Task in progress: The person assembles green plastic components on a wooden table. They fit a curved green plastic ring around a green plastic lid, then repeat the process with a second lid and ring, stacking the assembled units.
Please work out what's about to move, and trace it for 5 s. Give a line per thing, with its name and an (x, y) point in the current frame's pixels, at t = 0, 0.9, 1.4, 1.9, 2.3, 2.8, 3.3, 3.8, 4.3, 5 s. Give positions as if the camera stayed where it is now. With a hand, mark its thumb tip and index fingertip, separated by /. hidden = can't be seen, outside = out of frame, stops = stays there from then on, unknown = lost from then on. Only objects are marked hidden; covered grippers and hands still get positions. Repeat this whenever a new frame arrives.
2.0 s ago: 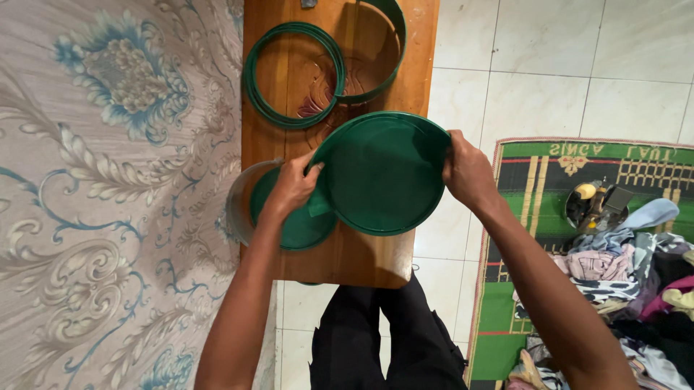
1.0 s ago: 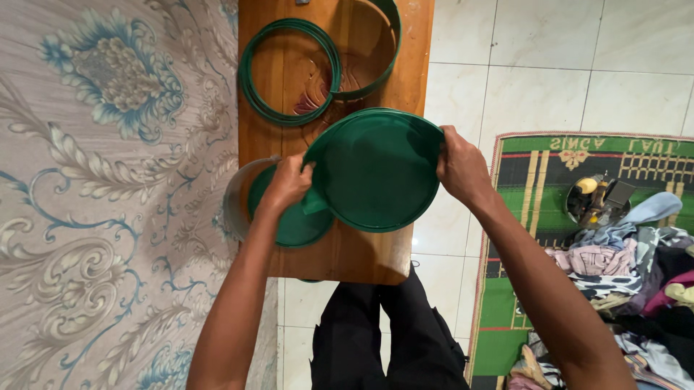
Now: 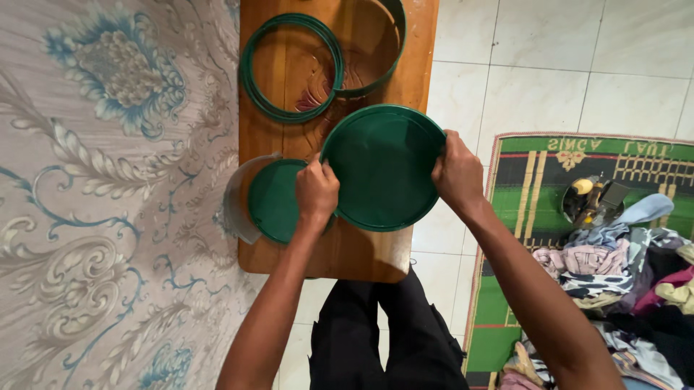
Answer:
left hand: (327, 161)/(327, 155) (327, 157)/(326, 151) (327, 153)/(327, 149) (325, 153)/(326, 148) (323, 155)/(321, 136) (324, 153)/(320, 136) (327, 155)/(325, 145) (326, 153)/(325, 145) (326, 155)/(324, 141) (325, 156)/(325, 152)
right hand: (443, 150)/(442, 136) (450, 145)/(449, 139) (451, 141)/(449, 136) (449, 150)/(445, 122) (436, 129)/(432, 115) (441, 133)/(431, 114) stops

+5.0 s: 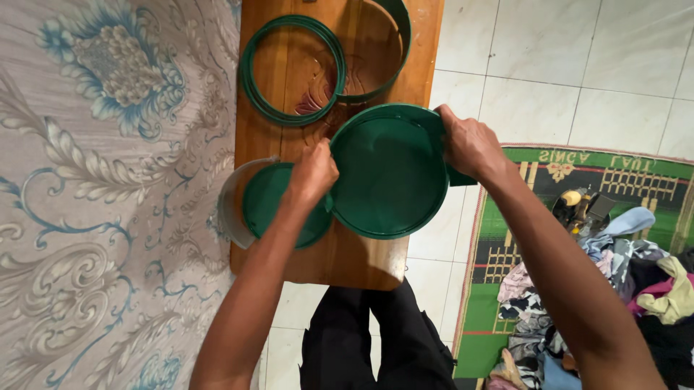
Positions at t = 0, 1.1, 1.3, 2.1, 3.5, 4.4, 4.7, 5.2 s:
left hand: (328, 156)/(327, 152) (324, 161)/(323, 147) (324, 161)/(323, 146) (325, 162)/(323, 146) (337, 159)/(333, 145) (338, 166)/(336, 145) (329, 176)/(330, 163) (320, 177)/(326, 166)
right hand: (448, 138)/(438, 117) (443, 133)/(432, 117) (442, 133)/(433, 117) (446, 131)/(430, 111) (446, 128)/(430, 119) (440, 126)/(427, 117) (439, 127)/(425, 117) (434, 127)/(422, 117)

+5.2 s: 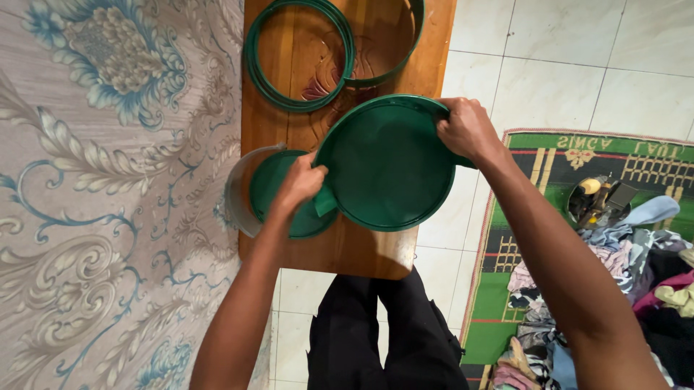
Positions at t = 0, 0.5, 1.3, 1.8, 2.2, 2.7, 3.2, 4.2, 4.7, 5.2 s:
left hand: (323, 168)/(330, 157) (323, 168)/(326, 157) (319, 171)/(323, 151) (328, 160)/(319, 157) (327, 152)/(328, 127) (352, 115)/(366, 90) (354, 109)/(368, 96) (352, 107)/(363, 98) (352, 111)/(362, 100) (351, 112)/(358, 104)
right hand: (445, 116)/(432, 105) (444, 118)/(429, 103) (444, 121)/(428, 105) (442, 119)/(432, 110) (448, 115)/(435, 108) (441, 122)/(431, 115) (429, 101)/(427, 108) (431, 100)/(427, 104) (429, 104)/(420, 102) (424, 103)/(424, 103)

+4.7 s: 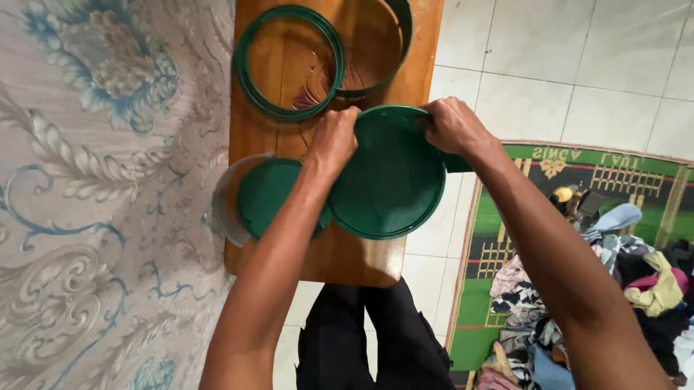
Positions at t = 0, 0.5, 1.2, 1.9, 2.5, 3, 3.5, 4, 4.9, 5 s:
curved green plastic strip: (393, 109) (394, 109) (393, 105) (392, 104) (391, 107) (387, 107) (381, 106) (376, 109) stops
left hand: (347, 123)/(358, 112) (346, 124)/(353, 117) (344, 123)/(352, 112) (344, 121)/(350, 117) (344, 123)/(349, 118) (344, 124)/(349, 120) (328, 155)/(316, 130) (321, 227)/(304, 205) (328, 222)/(326, 224) (329, 223)/(328, 223)

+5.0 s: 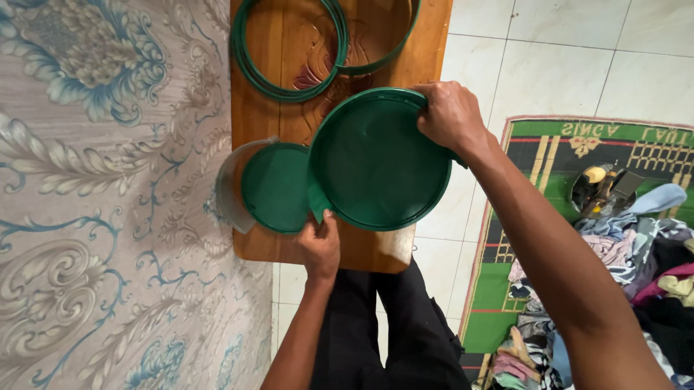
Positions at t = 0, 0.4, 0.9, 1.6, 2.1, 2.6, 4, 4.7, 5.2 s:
round green plastic lid: (383, 164) (383, 165) (382, 162) (379, 154) (378, 157) (378, 156) (374, 149) (366, 152) (368, 152)
curved green plastic strip: (378, 92) (375, 93) (373, 92) (369, 81) (370, 86) (371, 85) (358, 80) stops
left hand: (328, 212)/(328, 212) (346, 210)/(341, 212) (353, 210)/(344, 209) (351, 207)/(345, 203) (348, 204)/(333, 198) (348, 205)/(332, 197) (345, 200)/(319, 186) (327, 191)/(304, 168) (330, 189)/(309, 171)
right hand: (429, 111)/(408, 92) (428, 113)/(405, 93) (429, 107)/(404, 92) (426, 95)/(403, 82) (426, 102)/(402, 86) (428, 99)/(404, 85) (383, 80)/(351, 72) (387, 87)/(350, 73) (381, 88)/(348, 73)

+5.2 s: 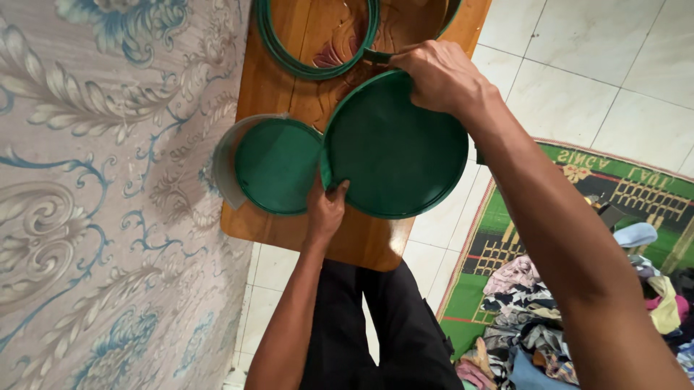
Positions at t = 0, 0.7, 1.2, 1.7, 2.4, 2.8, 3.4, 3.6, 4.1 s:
curved green plastic strip: (401, 71) (414, 71) (416, 67) (422, 69) (428, 68) (424, 71) (422, 67) (420, 67) (414, 65)
left hand: (347, 179)/(328, 157) (350, 178)/(326, 145) (348, 186)/(336, 156) (346, 159)/(324, 115) (332, 145)/(332, 118) (332, 143)/(334, 119) (334, 142)/(336, 119) (339, 144)/(335, 117) (352, 94)/(365, 81)
right hand: (425, 82)/(393, 61) (391, 88)/(351, 81) (387, 89)/(354, 75) (388, 92)/(354, 76) (475, 92)/(460, 75) (478, 97)/(460, 77) (477, 96)/(466, 74) (477, 101)/(468, 80) (471, 98)/(466, 76)

